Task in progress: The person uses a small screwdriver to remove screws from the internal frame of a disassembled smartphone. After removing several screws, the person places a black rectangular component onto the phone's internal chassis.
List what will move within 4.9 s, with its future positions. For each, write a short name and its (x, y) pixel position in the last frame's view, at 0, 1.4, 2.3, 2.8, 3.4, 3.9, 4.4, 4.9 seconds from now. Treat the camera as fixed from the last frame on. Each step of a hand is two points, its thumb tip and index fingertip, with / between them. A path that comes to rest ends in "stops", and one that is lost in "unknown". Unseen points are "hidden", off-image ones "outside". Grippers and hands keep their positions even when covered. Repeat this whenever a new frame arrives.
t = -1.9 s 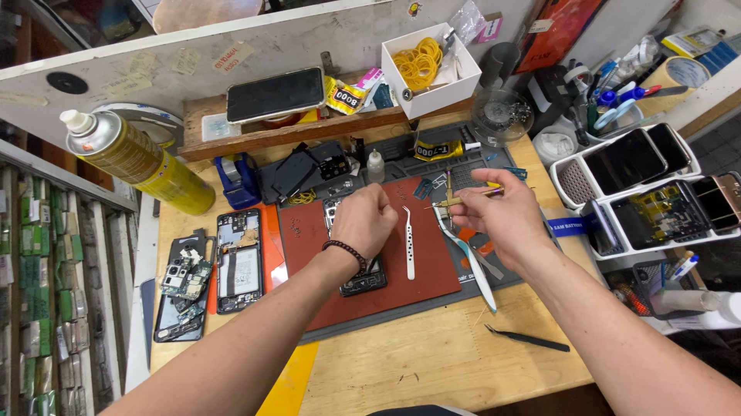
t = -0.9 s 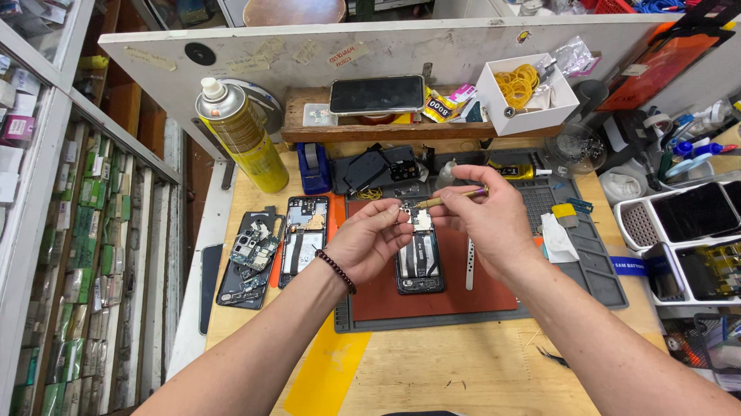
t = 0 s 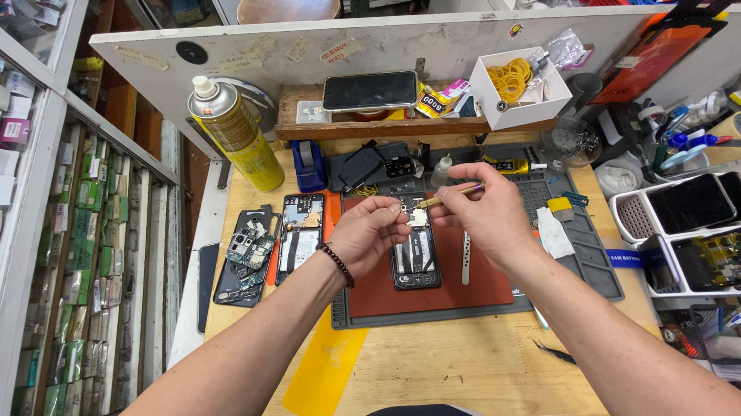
small gold screwdriver with purple cap: (447, 196) (405, 207) (402, 208) (405, 207) (406, 206) (501, 199) (497, 203) (512, 202)
left hand: (395, 205)/(397, 204) (383, 237)/(394, 217) (385, 245)/(390, 239) (385, 245)/(387, 243) (385, 246)/(389, 241) (386, 242)/(389, 241) (406, 233)/(407, 220) (469, 235)/(469, 214)
right hand: (444, 191)/(448, 174) (412, 206)/(408, 193) (407, 202)/(402, 194) (412, 207)/(404, 184) (410, 207)/(407, 190) (497, 197)/(502, 188) (495, 199)/(499, 191) (512, 199)/(516, 189)

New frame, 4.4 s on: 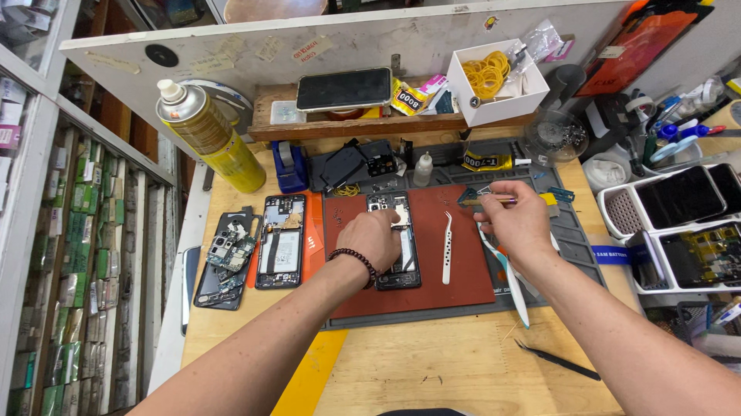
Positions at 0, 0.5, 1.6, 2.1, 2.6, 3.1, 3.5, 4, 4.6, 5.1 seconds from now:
small gold screwdriver with purple cap: (486, 201) (501, 200) (491, 205) (486, 206) (483, 218) (486, 225) (488, 222) (466, 215) (428, 210) (422, 213)
white perforated tweezers: (447, 248) (468, 251) (465, 262) stops
left hand: (391, 235)/(393, 221) (458, 235)/(458, 213) (429, 248)/(423, 208) (426, 233)/(423, 215) (446, 222)/(439, 221) (444, 229)/(438, 227) (438, 229)/(433, 228) (430, 233)/(419, 224) (391, 232)/(388, 232) (388, 231)/(386, 233)
right hand: (484, 198)/(489, 189) (500, 197)/(506, 187) (486, 203)/(490, 190) (481, 205)/(486, 193) (492, 209)/(492, 207) (490, 216)/(489, 215) (494, 214)/(494, 212) (469, 208)/(469, 204) (425, 205)/(428, 194) (421, 206)/(423, 197)

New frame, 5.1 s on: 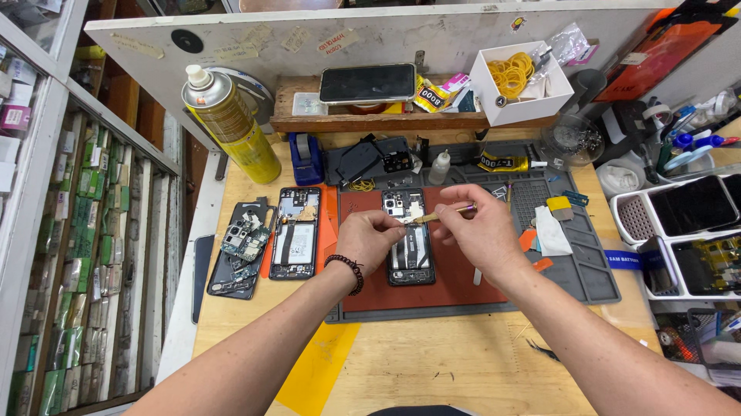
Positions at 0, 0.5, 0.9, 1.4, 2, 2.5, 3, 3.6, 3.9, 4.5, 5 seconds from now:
small gold screwdriver with purple cap: (440, 215) (440, 219) (440, 220) (434, 220) (453, 203) (450, 205) (433, 204) hidden hidden hidden hidden
left hand: (403, 232)/(401, 233) (403, 233)/(401, 235) (403, 237)/(400, 239) (400, 241)/(397, 242) (402, 237)/(400, 213) (394, 238)/(406, 231) stops
right hand: (439, 208)/(441, 199) (439, 211)/(441, 202) (437, 215)/(439, 203) (431, 218)/(428, 199) (452, 204)/(448, 183) (447, 208)/(444, 186) (431, 207)/(426, 190) (421, 201)/(425, 194) (426, 199)/(422, 190) (426, 201)/(422, 192) (422, 192)/(421, 178)

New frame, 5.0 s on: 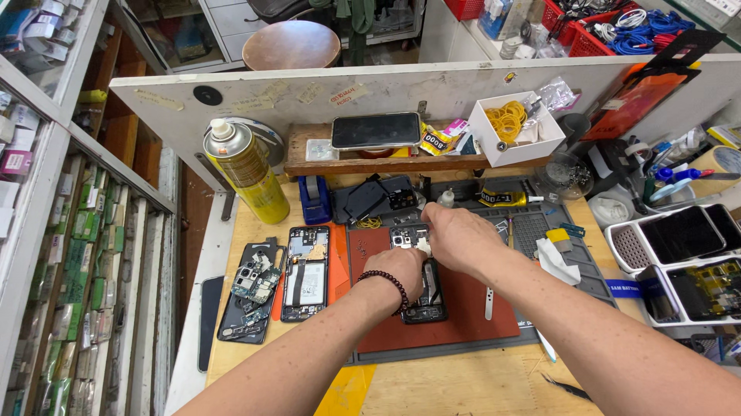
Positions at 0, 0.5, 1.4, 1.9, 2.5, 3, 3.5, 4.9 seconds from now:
small gold screwdriver with purple cap: hidden hidden (494, 246) (464, 242) (450, 241) (432, 250) (415, 244) (392, 245)
left hand: (409, 275)/(420, 267) (408, 276)/(418, 268) (423, 275)/(427, 259) (428, 259)/(422, 259) (415, 259)/(408, 262) (405, 276)/(400, 278) (390, 268)/(392, 263) (397, 266)/(393, 266)
right hand: (431, 230)/(429, 217) (432, 236)/(429, 221) (500, 241)/(501, 230) (464, 234)/(464, 226) (449, 234)/(448, 223) (429, 252)/(423, 234) (415, 241)/(413, 222) (404, 246)/(397, 235)

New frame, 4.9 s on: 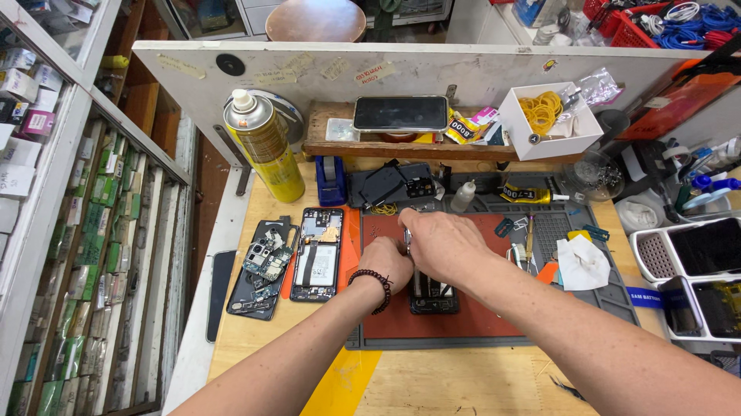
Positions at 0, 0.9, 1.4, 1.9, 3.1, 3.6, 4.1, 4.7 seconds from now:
small gold screwdriver with purple cap: (408, 237) (409, 235) (407, 239) (409, 235) (517, 249) (513, 249) (492, 248) (471, 245)
left hand: (410, 258)/(405, 258) (412, 271)/(410, 260) (416, 269)/(409, 261) (412, 266)/(413, 259) (418, 260)/(418, 257) (446, 270)/(446, 267) (455, 258)/(449, 259) (432, 257)/(424, 258)
right hand: (420, 238)/(413, 227) (415, 228)/(409, 216) (408, 229)/(416, 225) (408, 230)/(417, 220) (516, 245)/(519, 237) (511, 243)/(513, 234) (494, 238)/(494, 235) (473, 236)/(473, 230)

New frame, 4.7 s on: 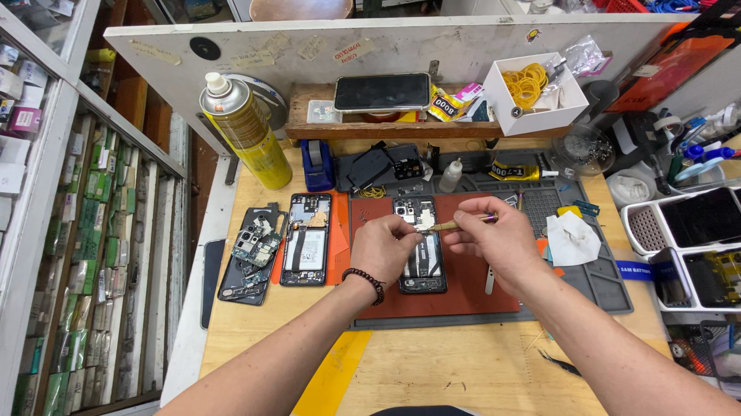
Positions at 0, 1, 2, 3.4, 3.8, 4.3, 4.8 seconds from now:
small gold screwdriver with purple cap: (459, 223) (461, 227) (466, 200) (434, 207) stops
left hand: (419, 236)/(412, 238) (423, 241)/(416, 241) (413, 251)/(417, 238) (426, 244)/(422, 228) (423, 245)/(423, 226) (421, 244)/(425, 229) (420, 244)/(428, 224)
right hand: (460, 213)/(460, 208) (459, 219)/(460, 212) (463, 202)/(461, 184) (440, 195)/(437, 186) (434, 198)/(437, 191) (435, 190)/(438, 180) (437, 188)/(438, 180)

